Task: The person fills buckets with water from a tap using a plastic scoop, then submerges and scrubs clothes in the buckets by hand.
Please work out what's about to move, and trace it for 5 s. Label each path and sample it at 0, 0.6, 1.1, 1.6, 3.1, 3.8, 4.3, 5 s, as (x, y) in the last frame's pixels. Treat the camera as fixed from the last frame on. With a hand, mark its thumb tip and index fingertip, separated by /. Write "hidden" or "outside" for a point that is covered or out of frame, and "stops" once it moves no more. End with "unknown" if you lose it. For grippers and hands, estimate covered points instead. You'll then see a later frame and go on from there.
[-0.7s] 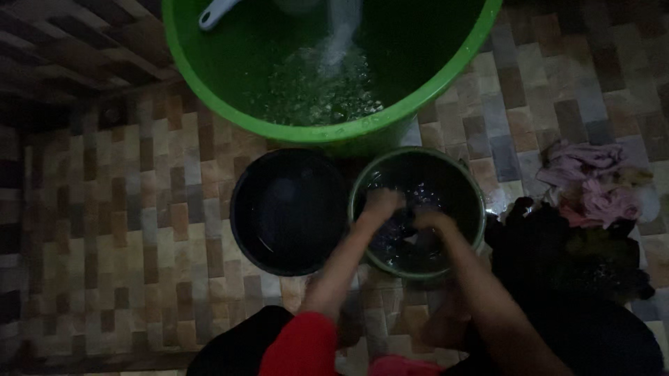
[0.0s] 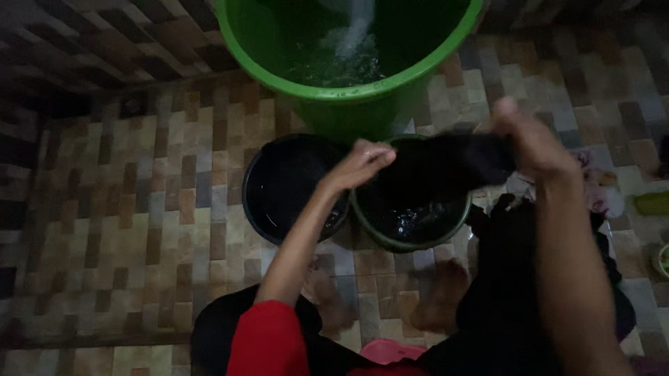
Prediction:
wet black garment: (439, 167) (394, 206) (401, 197) (402, 181) (417, 162) (408, 166) (405, 184) (404, 212)
left hand: (401, 158)/(386, 165) (384, 226)/(378, 214) (380, 203)/(378, 196) (374, 186)/(369, 182) (359, 165)/(378, 144) (389, 171)/(384, 132) (386, 187)/(395, 140) (390, 225)/(394, 200)
right hand: (482, 118)/(468, 126) (405, 204)/(409, 193) (413, 204)/(419, 190) (438, 154)/(439, 137) (476, 146)/(460, 135) (440, 151)/(440, 138) (409, 160)/(408, 160) (418, 212)/(416, 206)

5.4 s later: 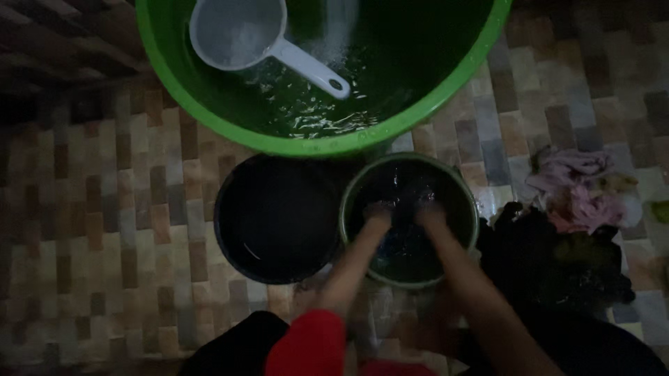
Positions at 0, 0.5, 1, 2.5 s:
wet black garment: (403, 225) (435, 208) (435, 186) (410, 214)
left hand: (383, 230)/(384, 202) (412, 228)/(414, 146) (401, 165)/(418, 154) (397, 203)/(406, 180)
right hand: (422, 222)/(422, 213) (480, 213)/(470, 174) (474, 200)/(460, 158) (425, 211)/(408, 180)

